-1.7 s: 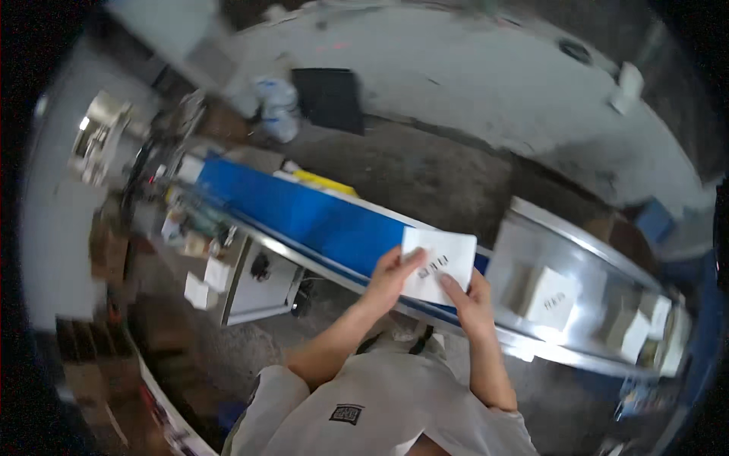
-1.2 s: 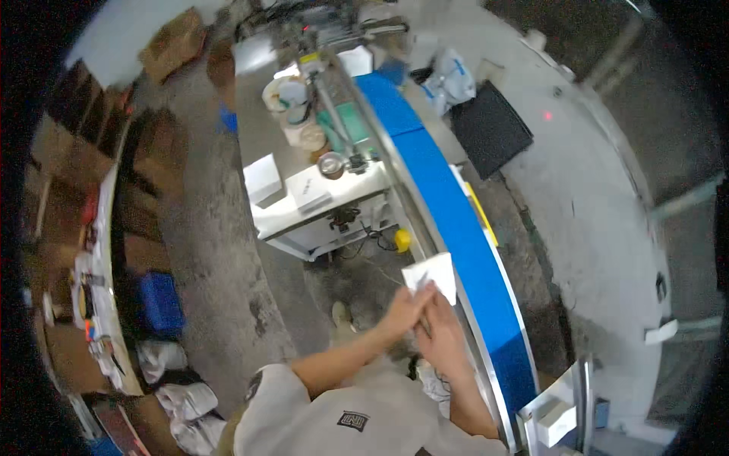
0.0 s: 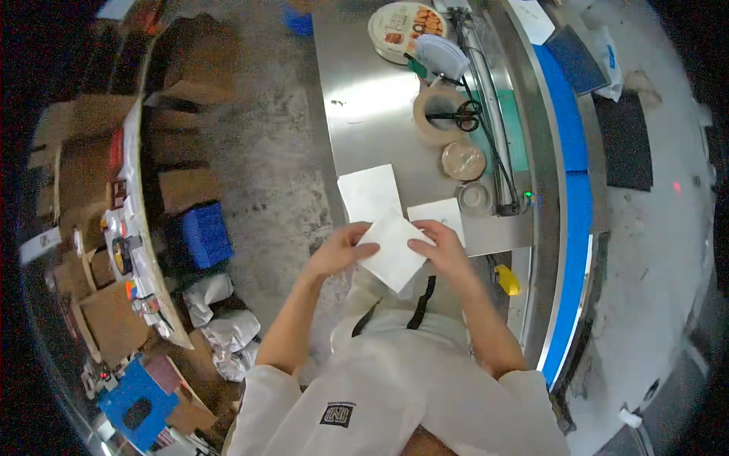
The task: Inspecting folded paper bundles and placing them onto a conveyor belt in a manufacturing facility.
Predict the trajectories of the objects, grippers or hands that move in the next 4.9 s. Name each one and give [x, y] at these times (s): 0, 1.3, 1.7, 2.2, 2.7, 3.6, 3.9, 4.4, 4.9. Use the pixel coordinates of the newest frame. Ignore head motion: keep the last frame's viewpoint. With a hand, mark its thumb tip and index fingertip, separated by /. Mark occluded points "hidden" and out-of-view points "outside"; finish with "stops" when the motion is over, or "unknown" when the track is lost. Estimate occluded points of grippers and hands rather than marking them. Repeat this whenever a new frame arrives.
thin bundle of white printed napkins: [393, 250] [372, 191] stops
thick bundle of white printed napkins: [532, 19] [532, 19] [517, 25] [535, 12] [526, 260] outside outside outside outside
left hand: [382, 248]/[384, 235] [370, 258]/[372, 263] [386, 231]/[390, 235] [378, 232]/[376, 233] [479, 179]/[506, 199] [485, 451]/[502, 442] outside outside outside
right hand: [413, 243]/[415, 223] [536, 25]/[536, 46] [512, 23]/[517, 38] [550, 24]/[550, 28] [550, 267]/[554, 229] outside outside outside/[491, 454] outside/[493, 452]

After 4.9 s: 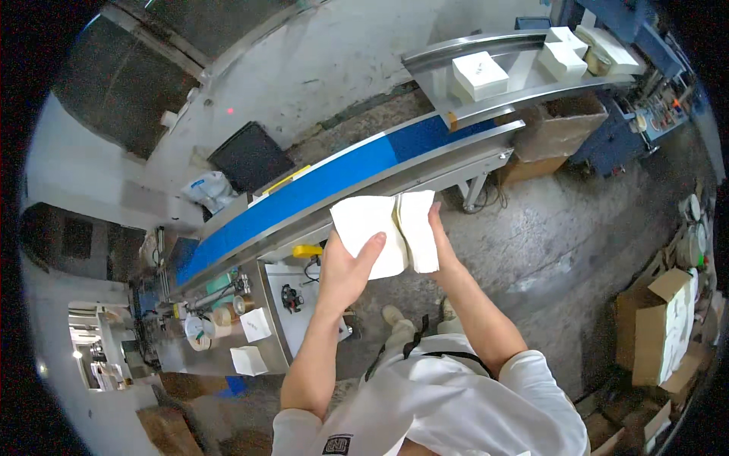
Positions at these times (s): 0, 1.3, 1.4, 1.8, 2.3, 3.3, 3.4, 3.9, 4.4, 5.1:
thick bundle of white printed napkins: [385, 235] [366, 242] [368, 242] [367, 246] [374, 249] [375, 257] [375, 257] [367, 259] [354, 257] [345, 247]
left hand: [384, 237]/[372, 222] [333, 254]/[326, 238] [333, 257]/[328, 241] [335, 260]/[333, 243] [336, 262]/[339, 246] [338, 270]/[345, 252] [338, 270]/[346, 252] [342, 269]/[338, 252] [351, 265]/[336, 250] [327, 256]/[314, 242]
right hand: [436, 202]/[399, 203] [413, 224]/[406, 224] [417, 222]/[409, 223] [422, 231]/[411, 226] [424, 232]/[411, 231] [422, 237]/[408, 238] [422, 237]/[408, 239] [416, 237]/[404, 236] [391, 258]/[389, 241] [398, 246]/[386, 235]

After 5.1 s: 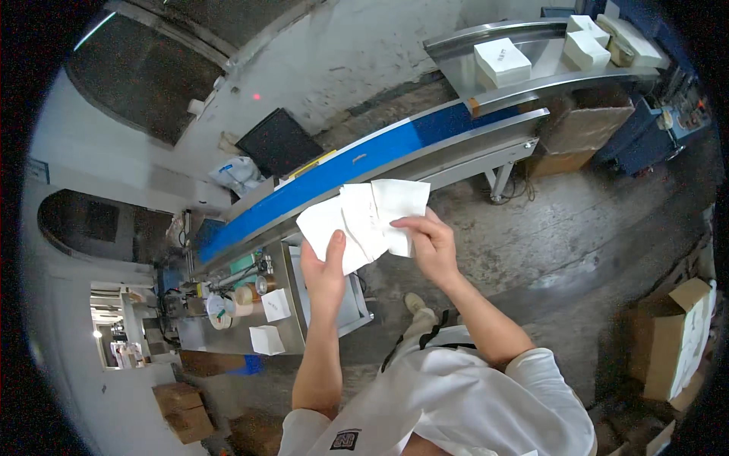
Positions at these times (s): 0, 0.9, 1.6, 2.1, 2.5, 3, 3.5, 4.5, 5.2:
thick bundle of white printed napkins: [361, 225] [357, 215] [375, 210] [382, 209] [407, 166] [421, 88] [419, 50] [456, 27] [441, 48]
loose white napkins: hidden hidden hidden hidden hidden [455, 80] [513, 33] outside hidden
left hand: [343, 232]/[332, 219] [329, 227]/[317, 212] [347, 219]/[330, 204] [357, 218]/[339, 202] [381, 177]/[359, 160] [414, 99]/[388, 83] [397, 53]/[398, 50] [438, 24]/[433, 25] [417, 55]/[414, 54]
right hand: [415, 227]/[403, 215] [404, 215]/[394, 213] [424, 212]/[414, 204] [433, 211]/[424, 204] [437, 187]/[446, 167] [450, 100]/[453, 94] [528, 30]/[527, 37] outside [466, 12]/[465, 4]

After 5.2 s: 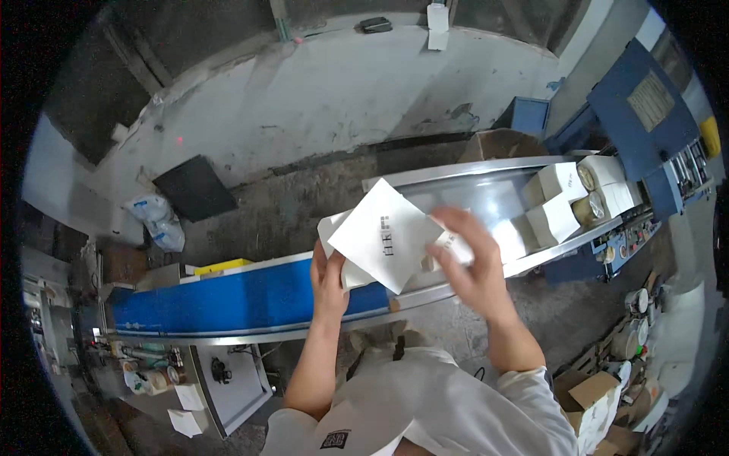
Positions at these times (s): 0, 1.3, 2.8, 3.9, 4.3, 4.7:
thick bundle of white printed napkins: [376, 237] [362, 261] [399, 217] [478, 161] [520, 117] [517, 103]
loose white napkins: hidden hidden hidden [524, 167] [550, 132] [572, 128]
left hand: [341, 250]/[340, 232] [338, 269]/[331, 250] [362, 224]/[358, 206] [440, 167]/[436, 167] [503, 106]/[493, 99] [514, 96]/[504, 87]
right hand: [429, 254]/[435, 221] [407, 250]/[421, 229] [452, 220]/[441, 217] [532, 168]/[518, 172] [556, 135]/[546, 138] [579, 130]/[571, 134]

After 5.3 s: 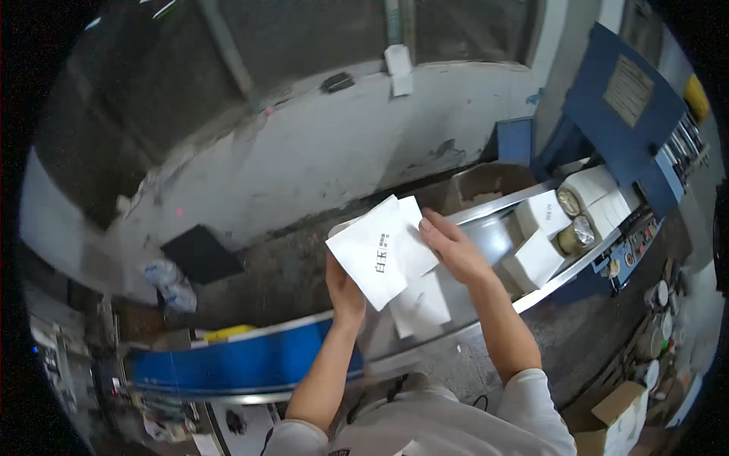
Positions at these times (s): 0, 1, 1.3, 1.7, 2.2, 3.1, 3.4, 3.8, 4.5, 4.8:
thick bundle of white printed napkins: [379, 250] outside outside outside outside outside outside outside outside outside
left hand: [358, 257]/[350, 239] outside outside outside outside outside outside outside outside/[219, 449] [225, 451]/[229, 438]
right hand: [423, 225]/[428, 218] outside/[219, 449] outside outside outside outside outside outside outside outside

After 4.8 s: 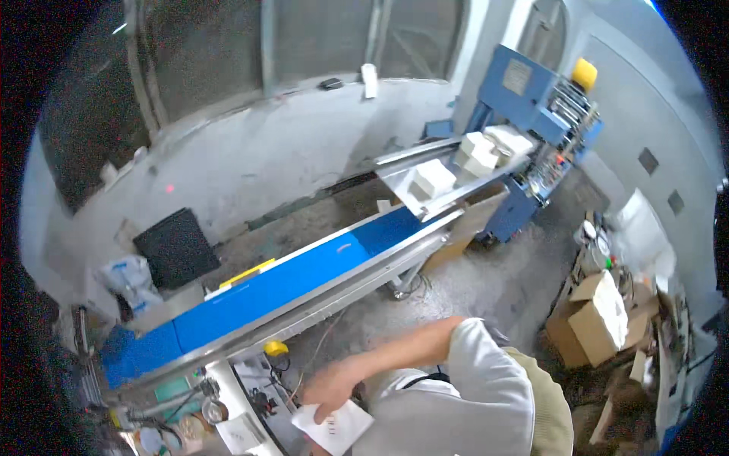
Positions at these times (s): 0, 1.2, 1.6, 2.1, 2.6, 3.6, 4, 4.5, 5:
thick bundle of white printed napkins: [334, 424] [425, 354] [395, 343] [346, 376] [261, 413] [117, 379] stops
left hand: [301, 373]/[297, 359] [415, 363]/[398, 356] [389, 348]/[372, 350] [341, 381]/[331, 380] [268, 427]/[254, 420] [255, 445]/[262, 451] [263, 442]/[268, 446] outside outside
right hand: [328, 424]/[319, 407] [420, 314]/[401, 320] [397, 315]/[385, 322] [340, 355]/[333, 340] [258, 389]/[255, 374] [118, 368]/[124, 363] [124, 355]/[133, 358] [149, 385]/[155, 389] outside

